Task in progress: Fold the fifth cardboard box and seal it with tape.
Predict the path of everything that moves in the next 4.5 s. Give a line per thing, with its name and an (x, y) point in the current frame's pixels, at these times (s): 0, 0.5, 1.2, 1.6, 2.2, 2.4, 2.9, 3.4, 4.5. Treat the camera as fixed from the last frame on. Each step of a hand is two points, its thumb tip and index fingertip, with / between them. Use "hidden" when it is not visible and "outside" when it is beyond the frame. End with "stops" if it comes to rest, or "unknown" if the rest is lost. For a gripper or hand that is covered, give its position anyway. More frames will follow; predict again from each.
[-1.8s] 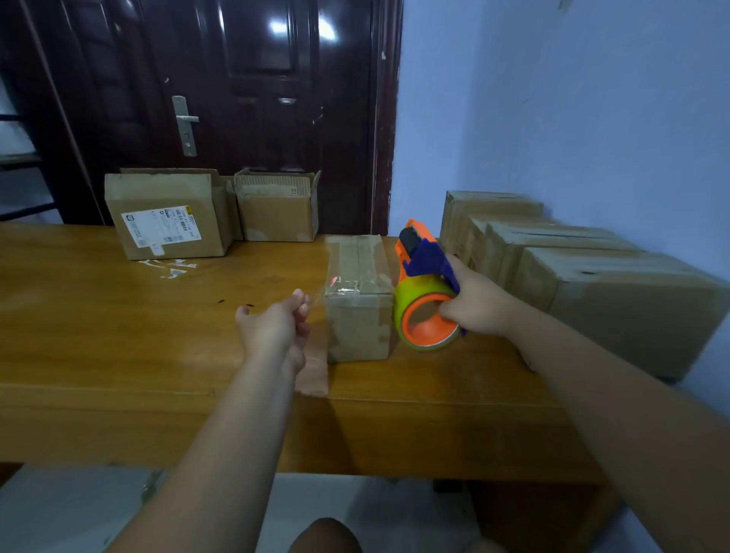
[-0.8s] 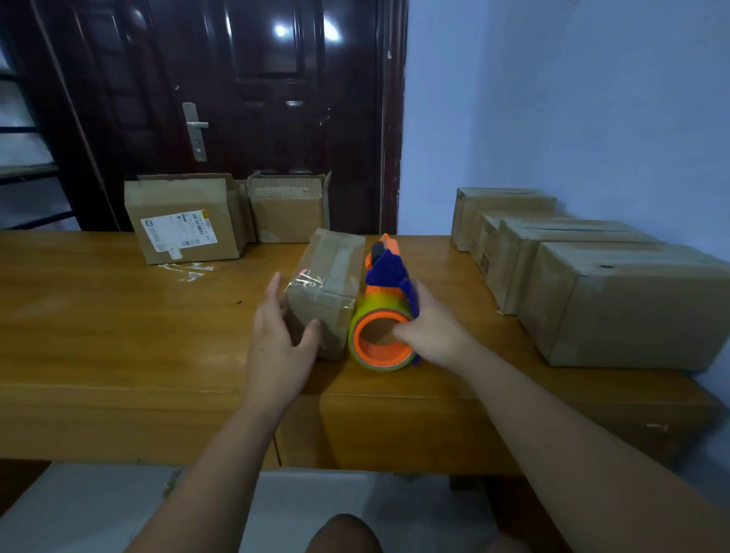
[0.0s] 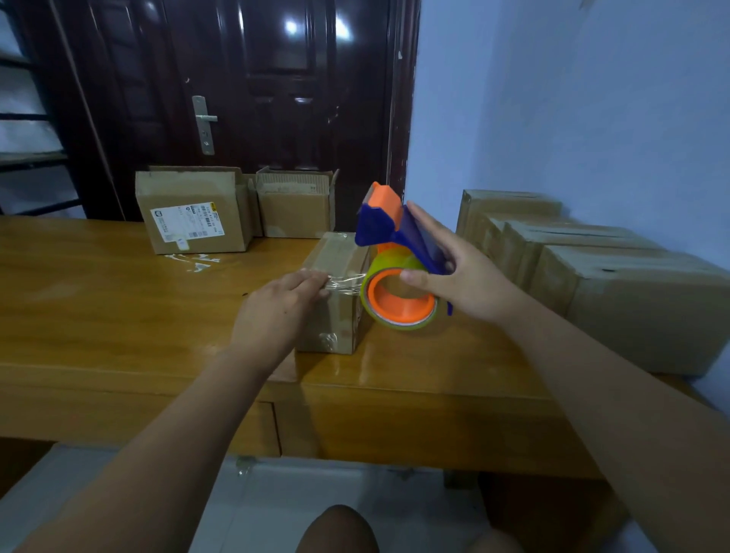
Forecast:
blue and orange tape dispenser with tape roll: (398, 259) (434, 277) (436, 309) (426, 300) (431, 348) (436, 355) (459, 300) (458, 318) (463, 316)
left hand: (313, 307)/(320, 279) (302, 317)/(317, 280) (312, 301)/(323, 262) (366, 329)/(344, 267) (359, 326)/(347, 265) (361, 303)/(345, 266) (336, 302)/(346, 262) (344, 291)/(345, 257) (306, 272)/(318, 250)
right hand: (397, 272)/(407, 198) (430, 288)/(429, 219) (422, 313)/(396, 265) (401, 297)/(373, 267) (416, 333)/(420, 354) (430, 338)/(401, 362) (468, 283)/(453, 296) (461, 299)/(478, 309) (379, 286)/(353, 268)

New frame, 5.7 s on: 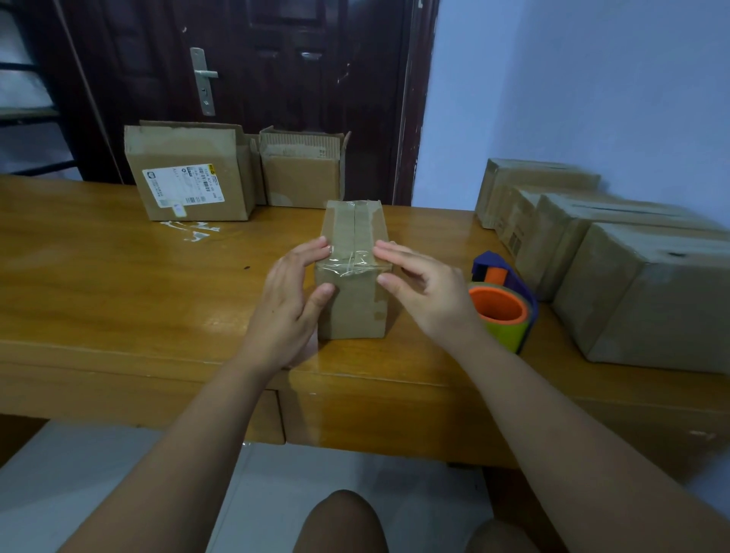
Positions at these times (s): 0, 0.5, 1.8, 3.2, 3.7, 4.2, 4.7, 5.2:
small taped cardboard box with red and yellow sticker: (352, 270) (354, 272) (323, 269) (353, 263) (350, 283) stops
blue and orange tape dispenser with tape roll: (500, 302) (500, 302) (500, 302) (503, 310) (517, 301) (521, 315) (556, 337) (580, 298)
left hand: (335, 280)/(331, 246) (344, 243)/(333, 256) (359, 282)/(356, 265) (397, 288)/(413, 244) (460, 305)/(442, 299) (455, 306)/(416, 308) (456, 314)/(428, 278) (428, 258)/(400, 206)
right hand: (378, 273)/(372, 242) (384, 247)/(374, 243) (378, 278)/(373, 255) (519, 310)/(514, 306) (531, 308)/(531, 295) (517, 331)/(541, 287) (520, 350)/(558, 260) (516, 309)/(571, 187)

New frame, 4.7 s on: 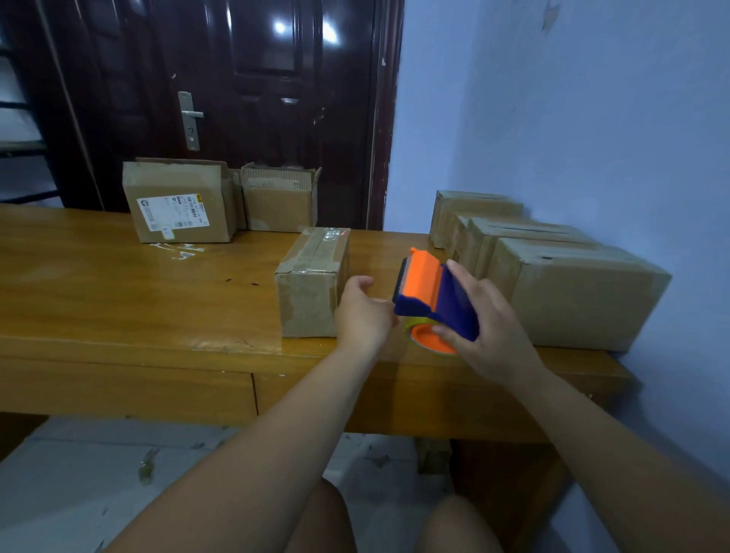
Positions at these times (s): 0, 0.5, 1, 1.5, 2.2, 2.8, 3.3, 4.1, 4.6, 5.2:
blue and orange tape dispenser with tape roll: (433, 301) (414, 262) (393, 270) (381, 281) (381, 265) (369, 288) (367, 289) (366, 288) (388, 266) (399, 288)
left hand: (392, 305)/(373, 279) (365, 260)/(346, 224) (297, 222)/(269, 171) (262, 237)/(216, 200) (258, 262)/(215, 244) (273, 279)/(244, 271) (261, 310)/(258, 275) (324, 278)/(327, 243) (314, 289)/(324, 246) (314, 285)/(326, 247)
right hand: (428, 322)/(448, 258) (409, 284)/(435, 208) (396, 294)/(398, 221) (382, 298)/(380, 230) (384, 274)/(378, 216) (376, 296)/(374, 246) (370, 295)/(371, 244) (365, 294)/(369, 242) (394, 279)/(404, 223) (398, 296)/(376, 251)

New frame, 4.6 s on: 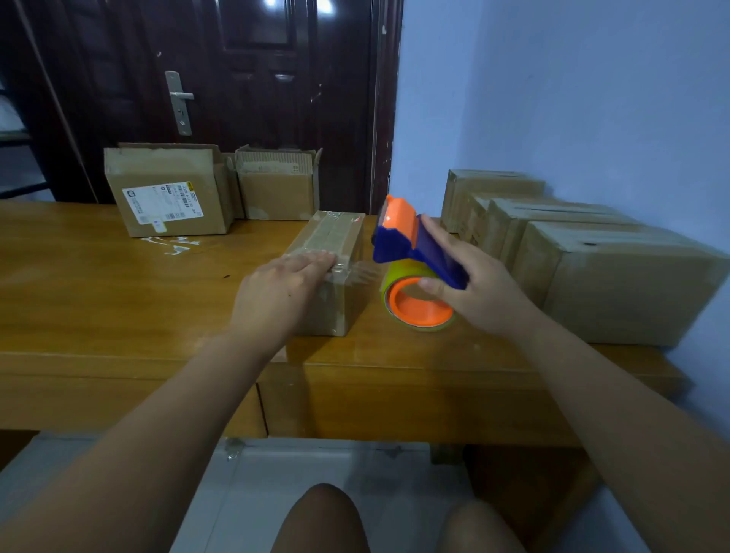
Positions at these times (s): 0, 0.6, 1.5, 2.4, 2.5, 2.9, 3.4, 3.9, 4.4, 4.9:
blue and orange tape dispenser with tape roll: (416, 263) (427, 289) (423, 313) (452, 312) (451, 317) (442, 309) stops
left hand: (323, 287)/(332, 238) (322, 283)/(335, 239) (370, 314)/(338, 238) (336, 286)/(336, 246) (335, 280)/(335, 248) (344, 281)/(339, 269) (349, 262)/(350, 232) (322, 254)/(323, 227) (290, 274)/(302, 248) (304, 272)/(305, 254)
right hand: (417, 275)/(427, 209) (420, 294)/(394, 242) (403, 303)/(396, 306) (443, 289)/(443, 302) (438, 293)/(448, 302) (409, 247)/(408, 222) (374, 271)/(363, 269) (368, 275)/(343, 236) (370, 266)/(340, 251) (364, 272)/(340, 253)

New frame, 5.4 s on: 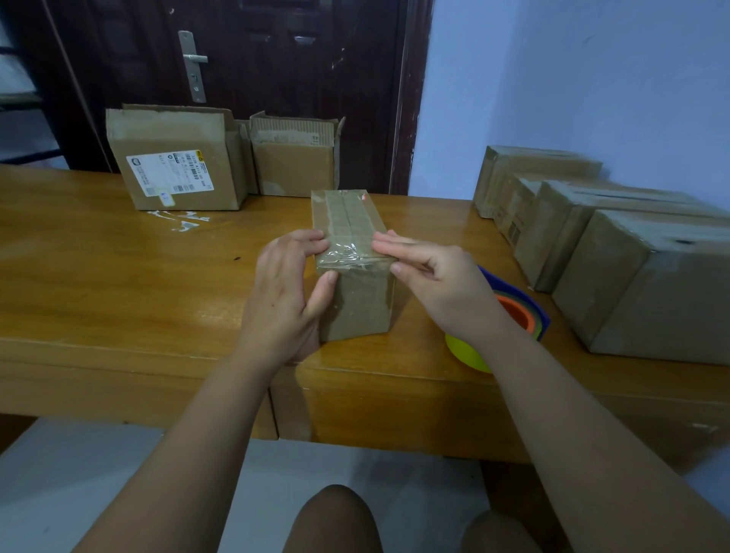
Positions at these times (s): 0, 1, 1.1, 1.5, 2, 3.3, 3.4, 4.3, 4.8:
small taped cardboard box with red and yellow sticker: (352, 265) (355, 265) (356, 266) (355, 268) (355, 268) (293, 273) (297, 233) (423, 175) (432, 177)
left hand: (334, 265)/(323, 244) (350, 243)/(330, 242) (352, 246)/(330, 241) (343, 271)/(327, 249) (357, 271)/(329, 244) (205, 228)/(221, 228) (204, 201)/(212, 194) (391, 183)/(383, 162) (403, 196)/(392, 172)
right hand: (395, 268)/(372, 239) (377, 270)/(369, 234) (378, 278)/(367, 235) (382, 265)/(369, 237) (370, 272)/(369, 235) (343, 261)/(362, 219) (357, 228)/(371, 188) (455, 174)/(455, 161) (452, 188)/(466, 161)

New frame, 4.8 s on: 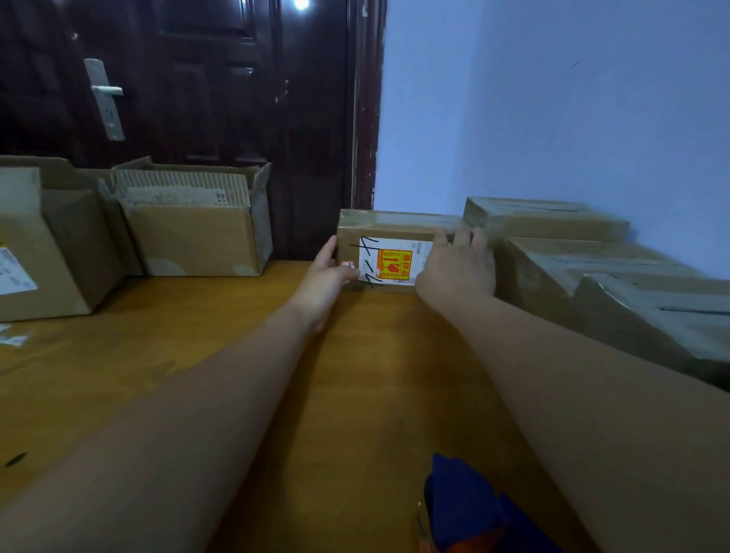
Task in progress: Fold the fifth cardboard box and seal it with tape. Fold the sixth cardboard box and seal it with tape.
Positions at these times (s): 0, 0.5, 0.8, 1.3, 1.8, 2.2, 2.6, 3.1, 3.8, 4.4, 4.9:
small taped cardboard box with red and yellow sticker: (397, 250) (410, 247) (415, 255) stops
cardboard box with torn corrugated flap: (194, 220) (194, 220) (195, 220) (230, 293) outside outside outside outside outside outside outside
left hand: (357, 278)/(340, 240) (229, 208)/(203, 139) (212, 193)/(222, 193) (281, 237)/(297, 233) unknown
right hand: (428, 265)/(445, 224) (363, 260)/(332, 207) (351, 264)/(320, 214) (321, 213)/(343, 220) (307, 424)/(303, 370) (242, 479)/(193, 381) (286, 414)/(234, 290) (253, 350)/(281, 403) (318, 367)/(297, 304) (254, 402)/(276, 362) (252, 468)/(228, 450)

